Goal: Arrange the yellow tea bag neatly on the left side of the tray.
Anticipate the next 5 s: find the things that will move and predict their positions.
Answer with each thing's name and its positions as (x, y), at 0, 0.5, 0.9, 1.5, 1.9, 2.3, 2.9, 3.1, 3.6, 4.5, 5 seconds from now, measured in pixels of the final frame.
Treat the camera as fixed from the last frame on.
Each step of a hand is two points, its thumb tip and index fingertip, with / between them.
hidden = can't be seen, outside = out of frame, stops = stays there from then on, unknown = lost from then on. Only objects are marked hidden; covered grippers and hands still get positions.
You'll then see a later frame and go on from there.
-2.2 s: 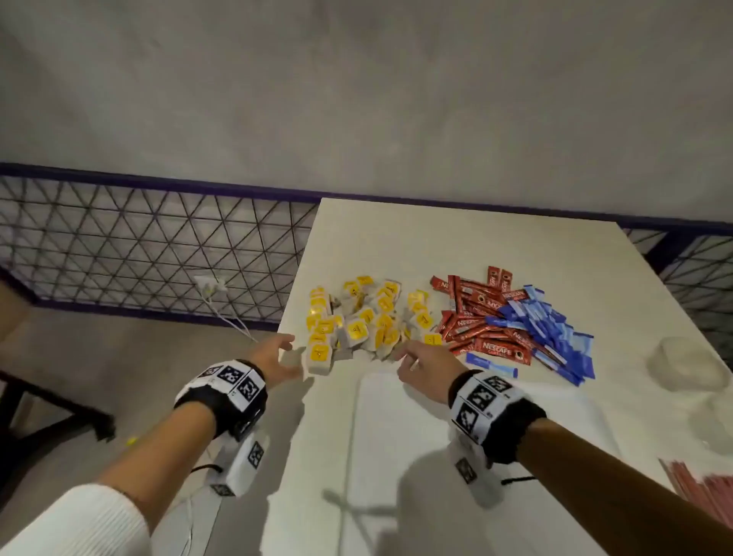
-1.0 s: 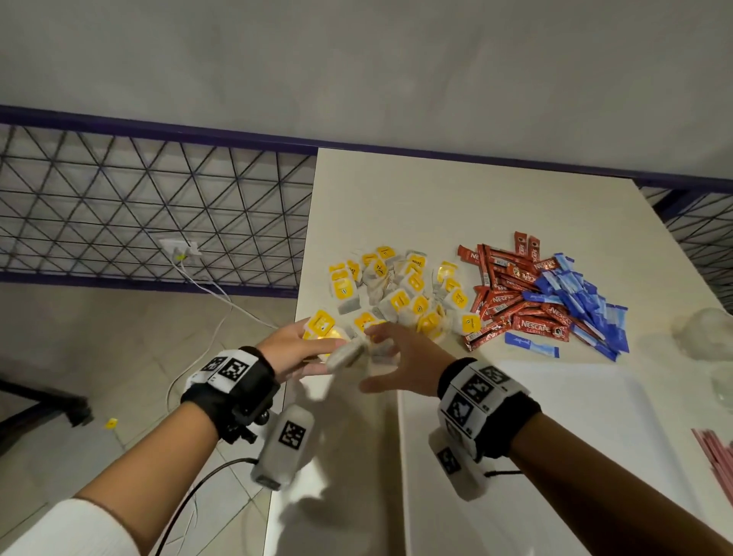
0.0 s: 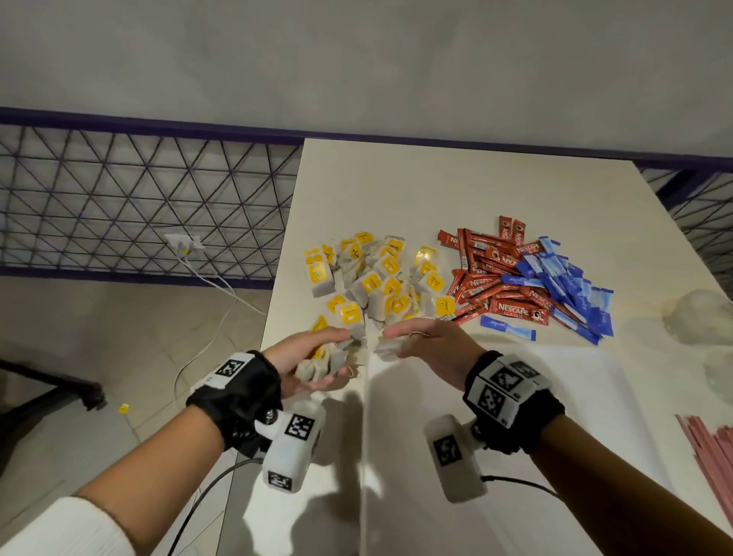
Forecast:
bunch of yellow tea bags: (326, 359) (349, 366) (353, 369) (325, 359) (313, 353) (314, 356) (314, 364) (317, 364) (292, 352) (342, 359) (378, 375)
yellow-tagged tea bag: hidden hidden hidden hidden hidden hidden hidden hidden (348, 340) (412, 342) (427, 342)
left hand: (352, 333)/(349, 343) (386, 350)/(384, 348) (381, 358)/(381, 355) (349, 350)/(350, 346) (341, 340)/(335, 346) (339, 342)/(336, 342) (338, 355)/(334, 355) (340, 362)/(333, 358) (324, 345)/(325, 330) (383, 346)/(366, 351) (419, 368)/(410, 359)
right hand: (394, 349)/(385, 333) (397, 353)/(390, 338) (389, 344)/(393, 333) (386, 345)/(400, 350) (387, 341)/(393, 346) (380, 335)/(384, 334) (379, 345)/(396, 329) (364, 366)/(371, 342) (347, 337)/(355, 338) (408, 338)/(425, 340) (422, 337)/(440, 340)

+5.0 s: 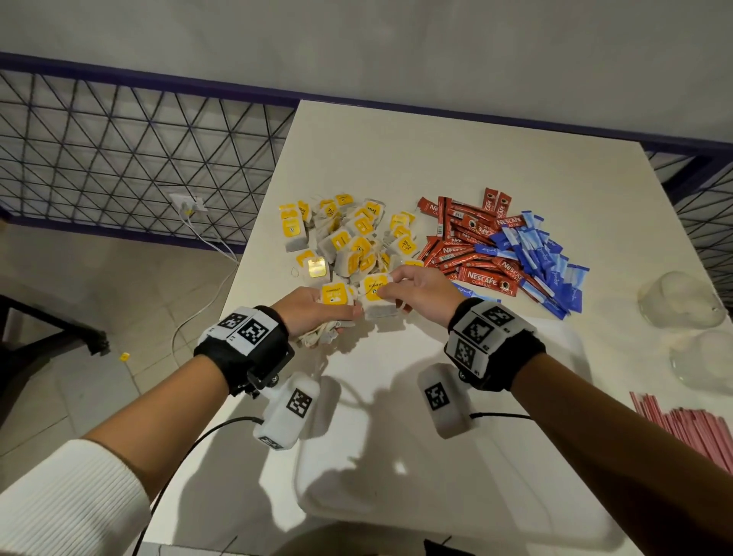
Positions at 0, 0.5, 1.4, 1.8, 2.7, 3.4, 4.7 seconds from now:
bunch of yellow tea bags: (328, 321) (309, 297) (298, 341) (289, 314) (301, 317) (304, 349) (303, 315)
yellow-tagged tea bag: (377, 293) (365, 320) (341, 310) (343, 308) hidden (342, 299) (342, 299)
yellow-tagged tea bag: hidden hidden (309, 328) (301, 299) (318, 289) (348, 314) (342, 317)
left hand: (367, 318)/(361, 309) (352, 280)/(340, 284) (326, 350)/(325, 343) (325, 318)/(321, 315) (345, 296)/(334, 309) (348, 323)/(338, 337) (333, 323)/(322, 319)
right hand: (373, 289)/(387, 291) (363, 316)/(370, 316) (343, 307)/(348, 314) (345, 305)/(354, 304) (331, 296)/(328, 296) (348, 309)/(353, 308) (338, 308)/(347, 302)

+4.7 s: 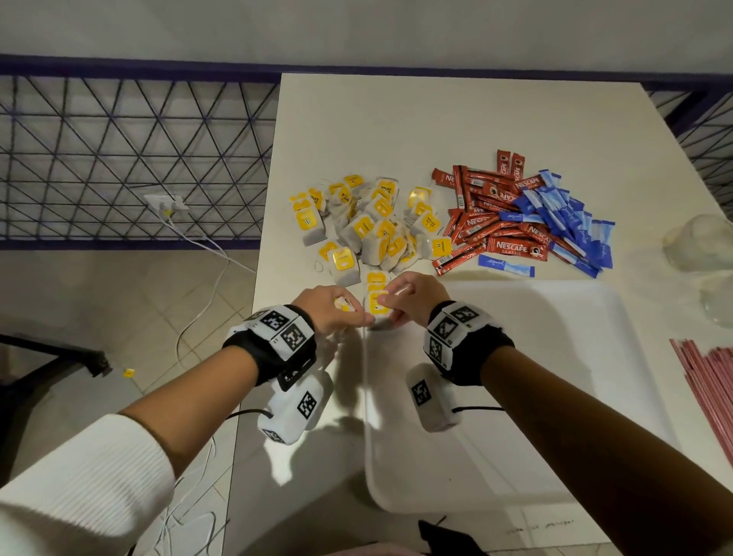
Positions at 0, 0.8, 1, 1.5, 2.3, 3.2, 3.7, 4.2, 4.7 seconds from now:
bunch of yellow tea bags: (340, 312) (338, 324) (336, 318) (358, 332) (363, 357) (343, 337) (346, 359) (342, 328) (344, 320)
yellow-tagged tea bag: hidden hidden hidden (367, 306) (395, 333) (384, 352) (383, 341) (380, 319) (379, 317)
left hand: (374, 316)/(360, 313) (370, 285)/(356, 296) (345, 256)/(367, 295) (383, 312)/(386, 304) (398, 323)/(390, 316) (377, 337)/(382, 322) (381, 350)/(377, 348) (368, 332)/(362, 333) (375, 323)/(353, 323)
right hand: (375, 299)/(385, 292) (382, 294)/(394, 295) (361, 298)/(371, 302) (374, 305)/(385, 307) (403, 319)/(412, 322) (386, 346)/(390, 348) (386, 335)/(387, 331) (384, 309)/(390, 309) (382, 309)/(386, 307)

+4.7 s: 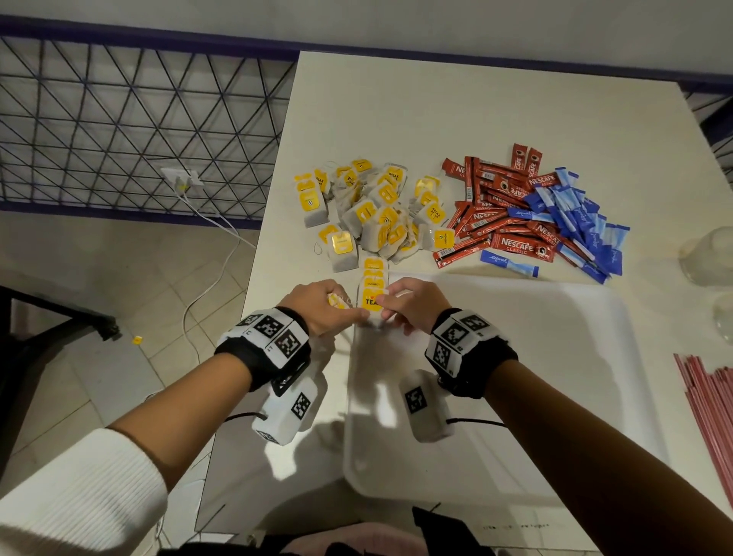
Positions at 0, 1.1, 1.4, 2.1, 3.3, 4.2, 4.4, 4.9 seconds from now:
bunch of yellow tea bags: (337, 304) (343, 321) (333, 320) (347, 309) (343, 324) (338, 344) (342, 356) (340, 349)
yellow-tagged tea bag: hidden hidden hidden hidden (364, 329) (373, 337) stops
left hand: (368, 309)/(346, 307) (373, 335)/(368, 332) (366, 333)/(361, 325) (373, 320)/(349, 309) (370, 328)/(375, 322) (369, 339)/(367, 351) (365, 329)/(365, 351) (368, 360)/(365, 366)
right hand: (376, 296)/(381, 295) (381, 306)/(385, 309) (377, 295)/(381, 295) (376, 293)/(384, 294) (369, 327)/(378, 328) (373, 330)/(381, 329) (376, 333)/(383, 336) (376, 331)/(381, 336)

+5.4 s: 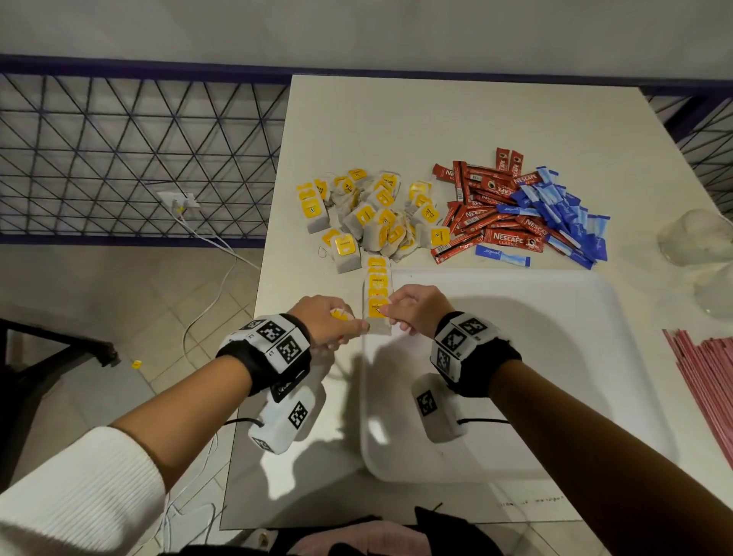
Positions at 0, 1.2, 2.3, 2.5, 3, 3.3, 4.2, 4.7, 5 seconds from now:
yellow-tagged tea bag: hidden (376, 315) (380, 333) (379, 325) (379, 321) (377, 319) hidden hidden (378, 319)
yellow-tagged tea bag: hidden hidden hidden hidden hidden hidden (350, 331) (367, 325) (374, 342)
left hand: (373, 322)/(356, 329) (376, 285)/(398, 305) (376, 335)/(371, 355) (373, 331)/(368, 347) (381, 335)/(361, 333) (381, 333)/(359, 326) (351, 286)/(374, 317) (368, 306)/(372, 330) (365, 332)/(372, 328)
right hand: (379, 305)/(386, 303) (372, 307)/(394, 302) (377, 323)/(393, 331) (375, 317)/(391, 322) (375, 312)/(389, 318) (377, 326)/(392, 324) (371, 314)/(381, 314) (365, 329)/(374, 323) (366, 351)/(374, 334)

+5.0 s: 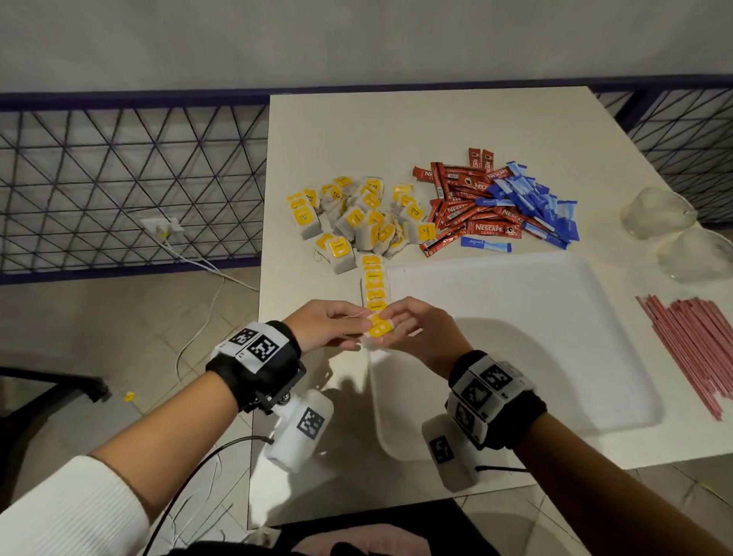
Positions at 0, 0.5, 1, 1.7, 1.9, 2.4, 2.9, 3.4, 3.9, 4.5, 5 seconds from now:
yellow-tagged tea bag: (378, 330) (376, 346) (384, 333) (385, 330) (382, 327) stops
handful of yellow tea bags: hidden hidden hidden hidden hidden (341, 250) (337, 247) (343, 234) (366, 220) (334, 209) (326, 284)
few yellow tea bags: hidden hidden hidden hidden hidden (386, 234) (386, 234) (388, 231) (400, 223) (393, 192) (327, 240)
left hand: (369, 322)/(375, 318) (373, 324)/(379, 327) (369, 339)/(376, 338) (363, 349)/(374, 353) (374, 337)/(364, 330) (373, 332)/(361, 309) (336, 251)/(323, 240) (356, 241)/(347, 214) (377, 232)/(367, 217) (332, 202)/(342, 195) (318, 226)/(362, 258)
right hand: (372, 339)/(378, 323) (380, 334)/(388, 334) (389, 324)/(395, 324) (382, 317)/(392, 319) (378, 317)/(391, 317) (381, 314)/(391, 315) (391, 227)/(404, 228) (373, 244)/(384, 234) (388, 227)/(401, 219) (387, 194)/(389, 193) (322, 246)/(328, 243)

